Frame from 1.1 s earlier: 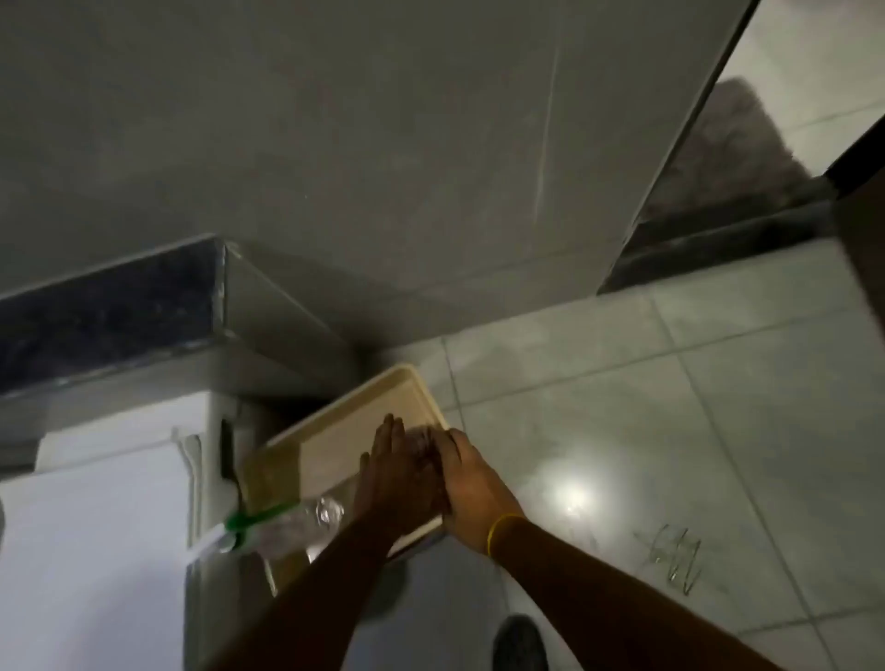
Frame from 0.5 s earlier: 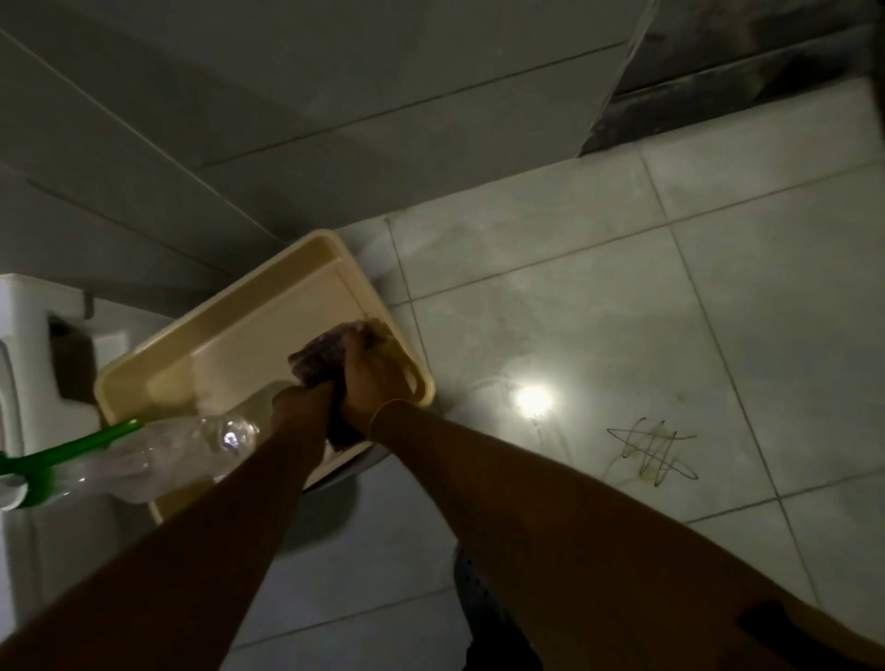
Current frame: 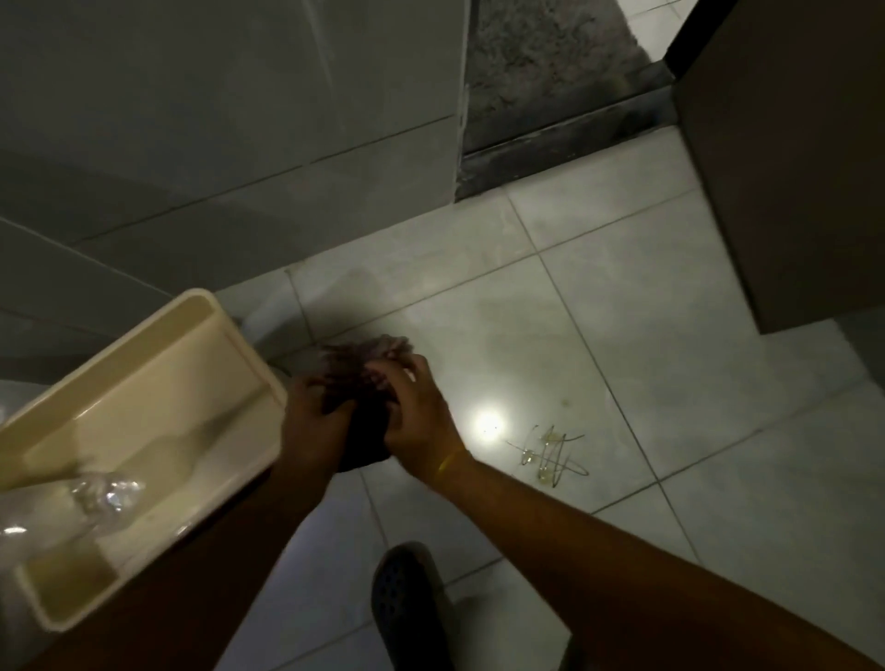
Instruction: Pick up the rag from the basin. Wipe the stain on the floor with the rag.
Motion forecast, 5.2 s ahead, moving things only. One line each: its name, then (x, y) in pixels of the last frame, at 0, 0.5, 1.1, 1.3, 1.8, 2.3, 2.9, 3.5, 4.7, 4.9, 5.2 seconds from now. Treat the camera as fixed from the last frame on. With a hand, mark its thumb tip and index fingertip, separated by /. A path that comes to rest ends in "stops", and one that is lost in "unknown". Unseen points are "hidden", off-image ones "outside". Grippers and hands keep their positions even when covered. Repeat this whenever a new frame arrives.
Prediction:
red checkered rag: (362, 394) (512, 505) (499, 437) (517, 501) (523, 442) (586, 469) (549, 520) (515, 454) (587, 439) (521, 428) (574, 513)
left hand: (359, 410)/(347, 388) (504, 517)/(494, 505) (496, 536)/(472, 505) (495, 536)/(473, 504) (495, 539)/(471, 505) (501, 539)/(470, 507) stops
right hand: (387, 416)/(381, 371) (521, 511)/(522, 485) (485, 457)/(493, 421) (507, 527)/(512, 487) (510, 469)/(520, 432) (561, 486)/(582, 455) (536, 551)/(539, 506) (499, 481)/(507, 441) (568, 460)/(581, 426) (507, 454)/(515, 416) (572, 534)/(570, 493)

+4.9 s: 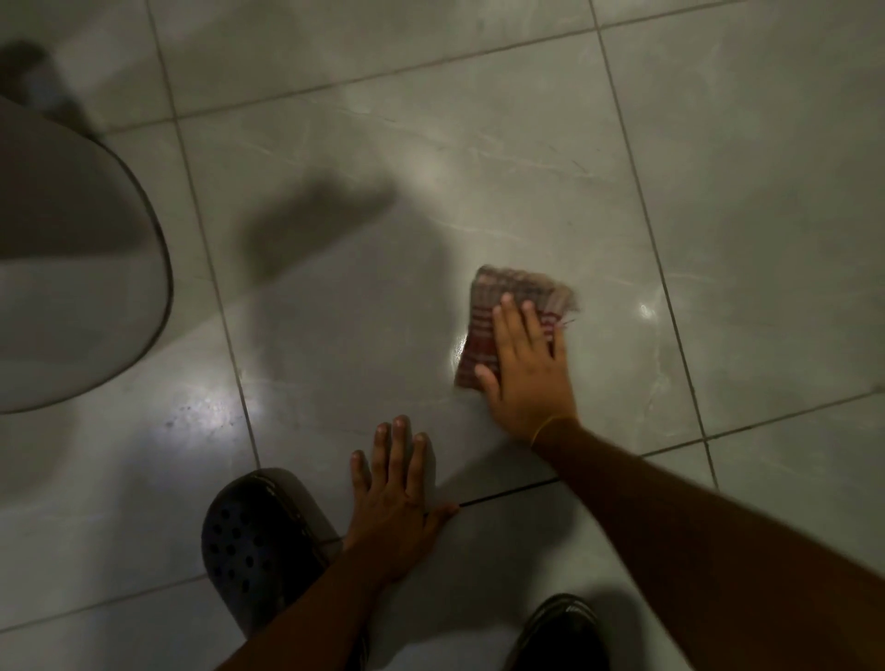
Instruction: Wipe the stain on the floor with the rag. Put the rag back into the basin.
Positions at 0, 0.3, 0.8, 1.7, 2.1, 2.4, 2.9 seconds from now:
red checkered rag: (513, 328) (569, 471) (496, 377) (521, 394) (524, 389) (546, 342) hidden
left hand: (452, 500)/(413, 436) (451, 499)/(414, 438) (452, 500)/(415, 437) (490, 442)/(469, 412) (514, 391)/(502, 398) (510, 308)/(470, 274) unknown
right hand: (483, 365)/(507, 308) (560, 500)/(569, 440) (480, 416)/(485, 358) (535, 440)/(556, 390) (541, 389)/(531, 391) (579, 330)/(570, 307) unknown

